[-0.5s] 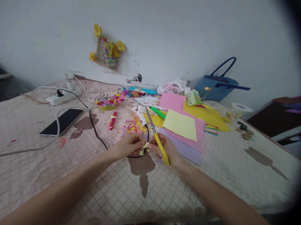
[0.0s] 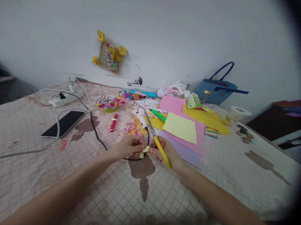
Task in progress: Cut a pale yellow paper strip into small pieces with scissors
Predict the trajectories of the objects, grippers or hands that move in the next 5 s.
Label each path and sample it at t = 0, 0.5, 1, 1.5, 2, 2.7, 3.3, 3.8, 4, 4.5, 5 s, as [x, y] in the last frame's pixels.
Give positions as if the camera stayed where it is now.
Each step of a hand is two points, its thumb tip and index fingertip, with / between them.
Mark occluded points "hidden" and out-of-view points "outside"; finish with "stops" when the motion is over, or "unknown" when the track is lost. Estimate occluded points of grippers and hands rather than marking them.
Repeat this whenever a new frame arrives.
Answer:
scissors with yellow and red handles: [155, 137] [152, 143] [151, 145] [151, 145] [151, 145] [152, 145] [152, 145] [153, 143] [159, 134] stops
small pale yellow paper piece: [146, 149] [138, 127] [136, 124] [136, 125] [136, 125] [136, 125] [136, 124] [135, 125] [146, 142] [149, 148] [148, 151]
left hand: [149, 147]/[144, 150] [138, 128]/[136, 130] [136, 126]/[134, 128] [137, 127]/[134, 128] [136, 127]/[134, 128] [136, 127]/[134, 128] [136, 126]/[134, 128] [135, 127]/[132, 129] [148, 143]/[143, 145] [149, 149]/[153, 146] [150, 151]/[147, 146]
right hand: [147, 150]/[152, 146] [148, 151]/[154, 155] [147, 152]/[152, 156] stops

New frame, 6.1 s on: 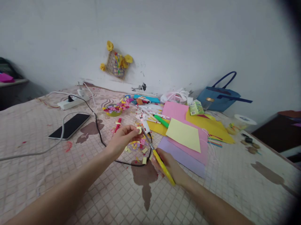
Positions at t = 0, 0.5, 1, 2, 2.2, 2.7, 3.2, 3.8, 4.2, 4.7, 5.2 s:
left hand: [140, 130]/[138, 133] [140, 131]/[138, 133] [141, 131]/[138, 133] [141, 131]/[139, 134] [141, 131]/[138, 133] [141, 130]/[138, 133] [140, 130]/[138, 132] [139, 129]/[137, 131] [138, 129]/[137, 130] [138, 129]/[136, 129] [136, 127]/[134, 128]

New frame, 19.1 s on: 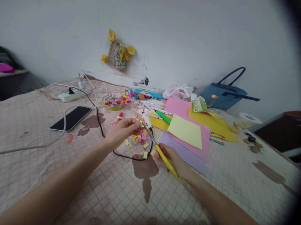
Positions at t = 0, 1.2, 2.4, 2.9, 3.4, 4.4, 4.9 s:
scissors with yellow and red handles: [157, 146] [156, 146] [156, 146] [156, 146] [156, 147] [158, 145] [163, 138]
small pale yellow paper piece: [142, 124] [140, 122] [141, 124] [140, 123] [138, 124] [140, 123] [150, 141]
left hand: [141, 124]/[140, 127] [140, 123]/[138, 125] [140, 125]/[139, 127] [139, 124]/[137, 126] [138, 122]/[135, 125] [140, 126]/[138, 128] [151, 142]/[149, 143]
right hand: [155, 155]/[159, 157] [155, 156]/[159, 157] [156, 157]/[159, 157] [156, 157]/[159, 158] [155, 158]/[159, 159] [158, 148]/[156, 158] [156, 145]/[158, 152]

